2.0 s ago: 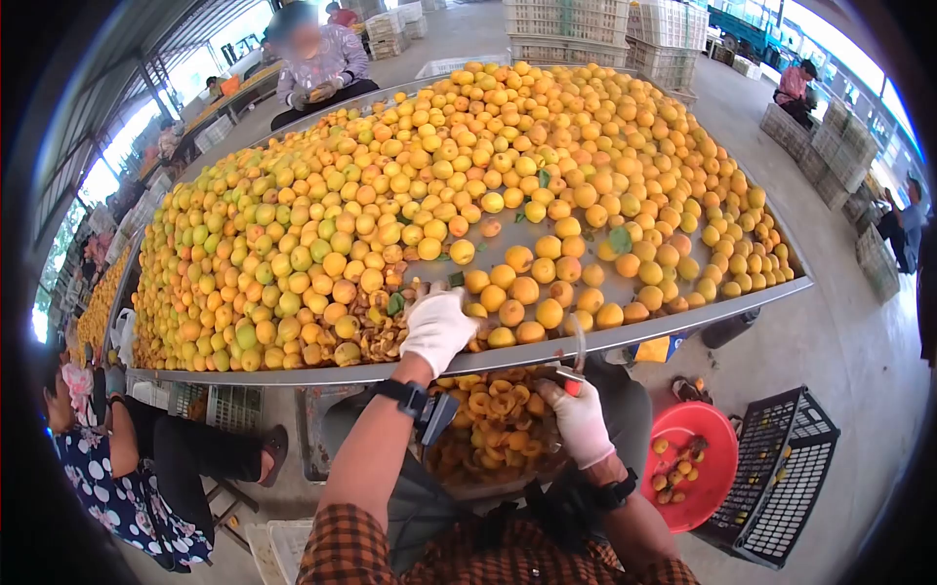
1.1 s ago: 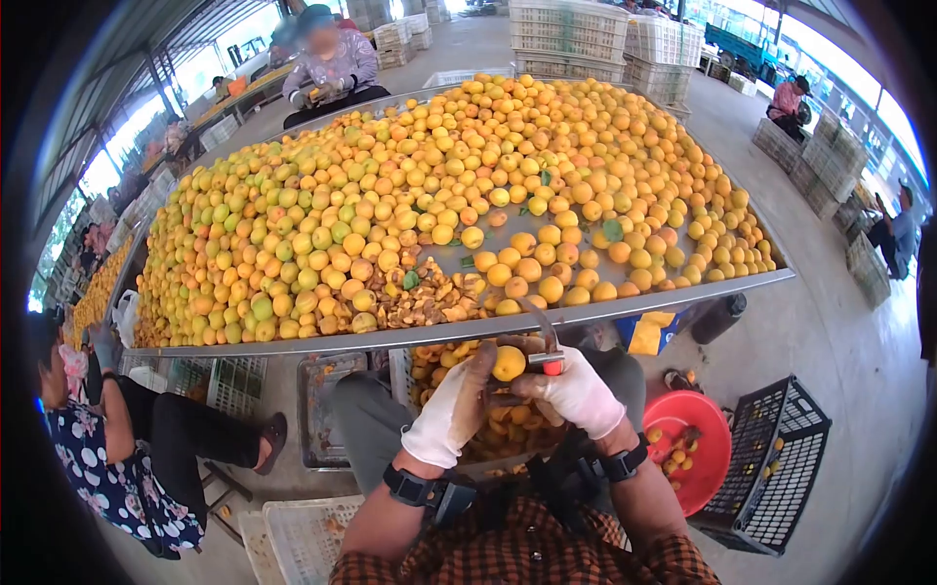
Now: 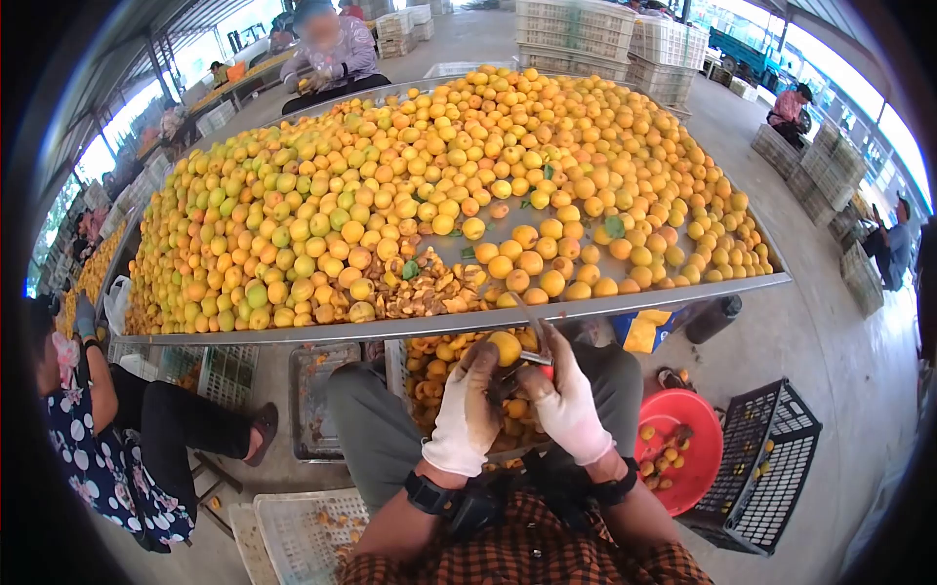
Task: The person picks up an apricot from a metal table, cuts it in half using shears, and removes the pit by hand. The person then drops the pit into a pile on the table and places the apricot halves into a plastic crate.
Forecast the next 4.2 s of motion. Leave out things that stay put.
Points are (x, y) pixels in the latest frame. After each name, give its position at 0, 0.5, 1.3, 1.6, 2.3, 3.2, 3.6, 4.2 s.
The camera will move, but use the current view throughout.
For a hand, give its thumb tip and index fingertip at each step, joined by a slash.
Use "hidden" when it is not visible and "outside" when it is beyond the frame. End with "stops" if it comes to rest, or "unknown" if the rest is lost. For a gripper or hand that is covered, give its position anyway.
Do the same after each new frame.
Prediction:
curved knife with red handle: (542, 348) (528, 370) (539, 381) (538, 386) (537, 387) (604, 312) (586, 313) (576, 331)
yellow apricot: (502, 348) (504, 353) (520, 365) (516, 371) (519, 374) (525, 389) (524, 390) (501, 384)
left hand: (484, 347)/(505, 339) (480, 351)/(511, 347) (505, 365)/(522, 353) (512, 376)/(526, 356) (523, 385)/(528, 367) (500, 365)/(533, 373) (505, 371)/(528, 366) (486, 367)/(500, 362)
right hand: (529, 371)/(537, 332) (527, 398)/(532, 357) (537, 402)/(536, 379) (532, 408)/(530, 392) (533, 407)/(531, 397) (589, 306)/(575, 293) (580, 301)/(554, 299) (553, 314)/(531, 317)

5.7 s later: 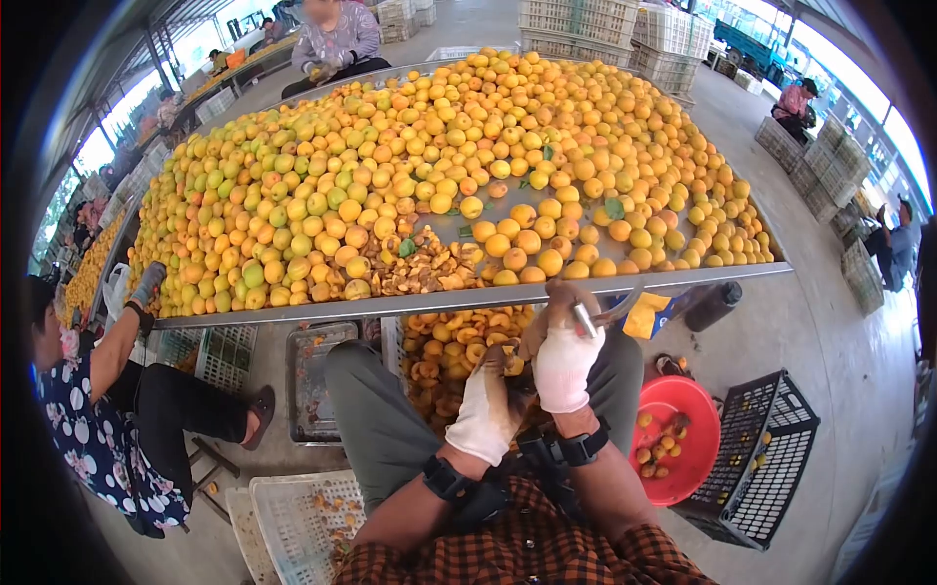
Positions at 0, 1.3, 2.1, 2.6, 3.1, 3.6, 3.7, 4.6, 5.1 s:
curved knife with red handle: (589, 322) (548, 332) (558, 336) (570, 299) (563, 335) (557, 358) (556, 357) (540, 368) (547, 379)
orange apricot: (498, 244) (498, 244) (503, 238) (533, 296) (505, 318) (520, 338) (518, 336) (526, 347) (532, 364)
left hand: (495, 346)/(510, 349) (508, 360)/(512, 334) (493, 254)/(492, 227) (516, 322)/(523, 276) (497, 331)/(505, 299) (514, 347)/(529, 307) (503, 339)/(524, 307) (505, 344)/(532, 336) (531, 369)/(536, 348)
right hand: (554, 293)/(550, 287) (522, 336)/(519, 334) (530, 345)/(531, 335) (532, 317)/(528, 298) (550, 352)/(562, 314) (516, 364)/(535, 330) (515, 364)/(536, 330) (533, 385)/(540, 372) (539, 388)/(538, 383)

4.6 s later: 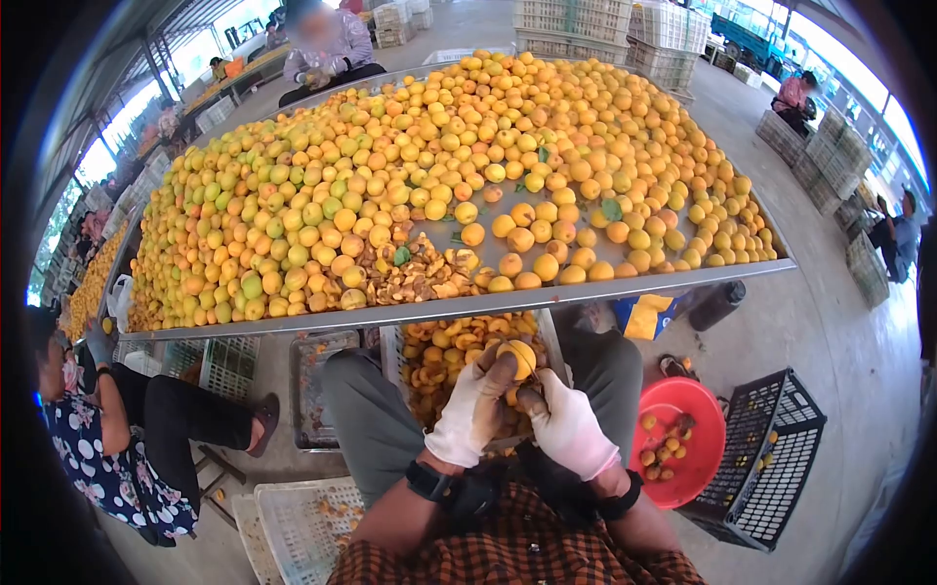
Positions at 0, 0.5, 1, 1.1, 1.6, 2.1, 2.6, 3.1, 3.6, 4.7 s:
curved knife with red handle: (533, 377) (540, 388) (542, 396) (541, 397) (622, 306) (599, 313) (571, 314) (564, 309) (581, 314) (557, 300)
orange apricot: (515, 358) (522, 374) (519, 382) (516, 388) (531, 384) (530, 383) (489, 358) (492, 349) (498, 366) (474, 350)
left hand: (494, 355)/(524, 345) (521, 379)/(528, 357) (524, 390)/(530, 363) (522, 399)/(526, 370) (506, 359)/(537, 366) (519, 366)/(535, 355) (461, 333)/(497, 335) (477, 340)/(496, 338) (478, 353)/(497, 356) (453, 329)/(484, 334)
right hand: (526, 395)/(533, 382) (531, 398)/(531, 393) (538, 406)/(533, 395) (540, 413)/(534, 396) (608, 300)/(590, 288) (608, 292)/(574, 293) (538, 300)/(526, 300) (520, 288)/(521, 285) (565, 288)/(548, 294) (520, 301)/(516, 290)

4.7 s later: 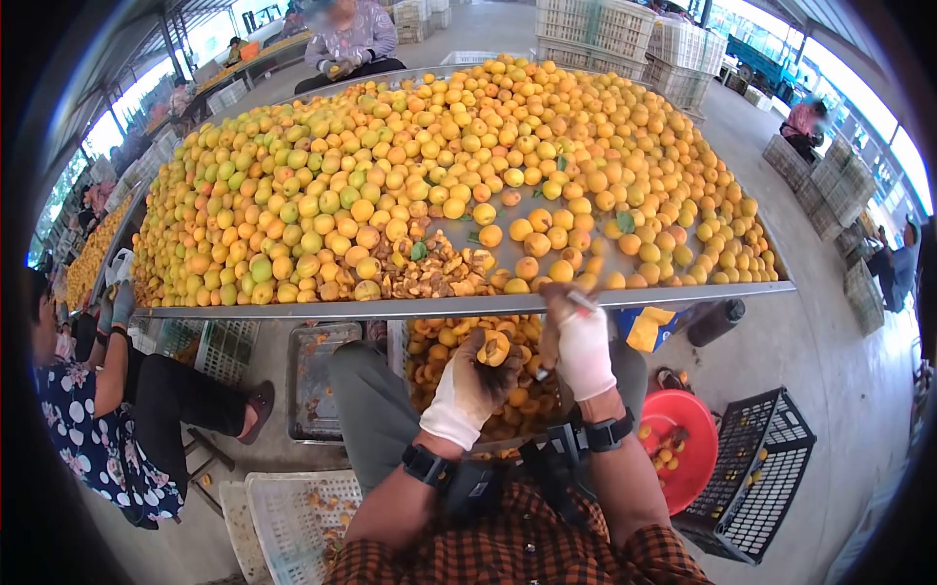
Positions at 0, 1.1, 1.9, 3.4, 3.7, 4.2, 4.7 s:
curved knife with red handle: (580, 304) (536, 308) (551, 360) (546, 354) (549, 360) (557, 372) (563, 360)
orange apricot: (493, 348) (503, 307) hidden hidden hidden hidden hidden
blushed orange apricot: (526, 268) (526, 268) (526, 268) (523, 336) (529, 345) (539, 357) (547, 359)
left hand: (473, 326)/(503, 333) (492, 314)/(500, 318) (494, 266)/(477, 238) (495, 330)/(532, 330) (504, 336)/(542, 339) (539, 359)/(545, 344) (548, 374)/(556, 350)
right hand: (545, 302)/(540, 291) (511, 313)/(518, 291) (519, 368)/(522, 364) (541, 380)/(548, 353) (540, 382)/(549, 367) (547, 389)/(547, 379) (549, 388)/(546, 383)

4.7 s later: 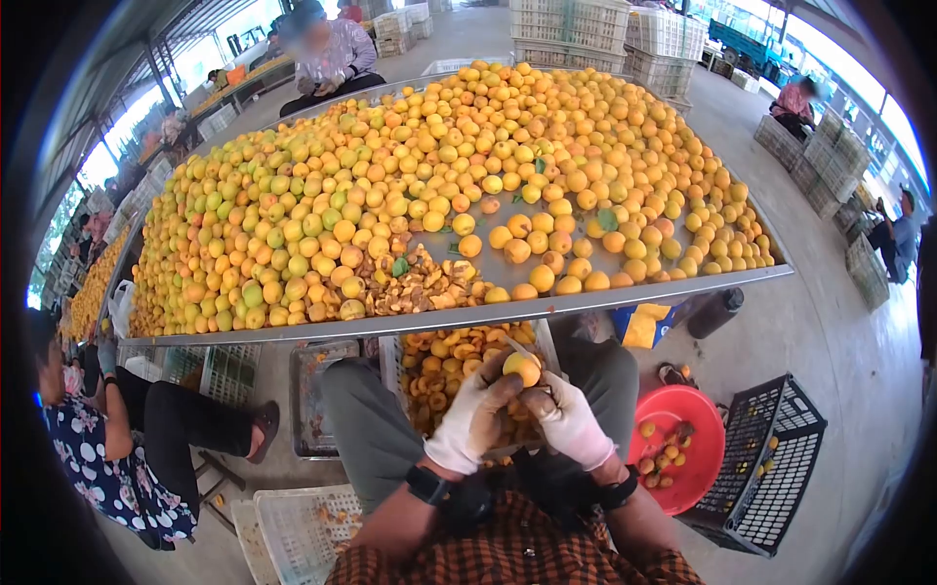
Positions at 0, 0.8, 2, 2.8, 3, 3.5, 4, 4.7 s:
curved knife with red handle: (539, 369) (609, 334) (607, 307) (598, 323) (591, 315) (575, 331) (558, 332) (553, 316)
blushed orange apricot: (521, 369) (513, 379) (521, 385) (514, 389) (511, 389) (507, 386) (498, 383) (478, 372)
left hand: (520, 385)/(530, 359) (506, 377)/(522, 368) (505, 364)/(530, 358) (498, 371)/(520, 359) (500, 366)/(516, 355) (496, 372)/(508, 363) (497, 360)/(503, 348) (456, 355)/(477, 354)
right hand: (524, 398)/(523, 392) (606, 329)/(579, 335) (590, 286)/(564, 290) (590, 295)/(568, 298) (561, 296)/(547, 301) (537, 311)/(534, 316) (519, 319)/(517, 321) (515, 299)/(515, 299)

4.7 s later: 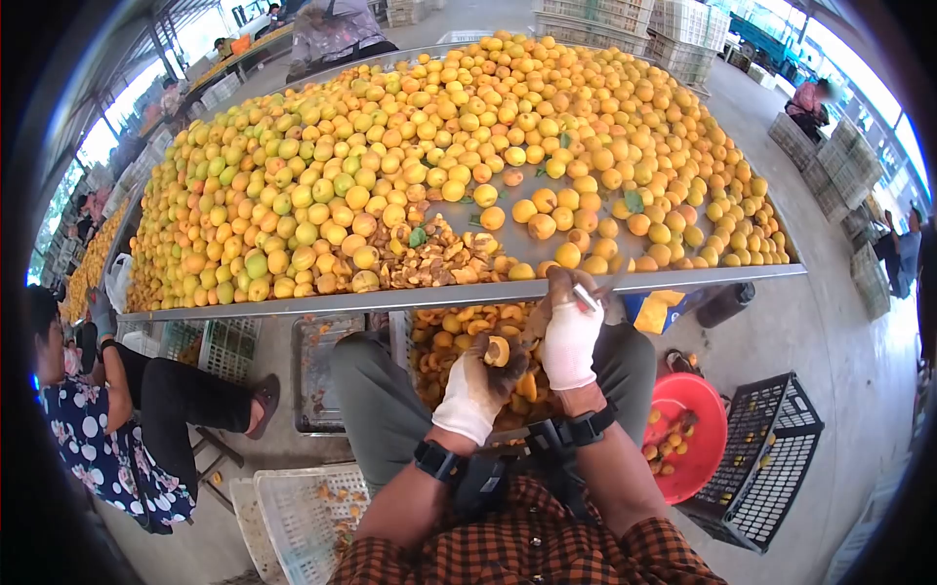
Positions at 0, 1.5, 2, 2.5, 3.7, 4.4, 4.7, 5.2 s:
curved knife with red handle: (589, 298) (606, 316) (621, 317) (588, 334) (540, 326) (627, 329) (625, 310) (600, 343)
blushed orange apricot: (498, 351) (543, 377) (527, 366) (512, 348) (501, 346) hidden hidden hidden
yellow-orange apricot: (567, 254) (567, 254) (567, 254) (567, 254) (567, 254) (583, 248) (561, 289) (522, 328)
left hand: (477, 333)/(499, 333) (527, 355)/(549, 361) (511, 341)/(522, 348) (498, 334)/(505, 333) (430, 270)/(423, 258) (593, 263)/(580, 239) (569, 303)/(560, 271) (494, 319)/(531, 310)
right hand: (550, 278)/(549, 278) (597, 289)/(578, 296) (595, 289)/(584, 295) (560, 314)/(551, 317) (509, 335)/(513, 331) (597, 322)/(591, 318) (591, 314)/(584, 292) (567, 356)/(577, 318)

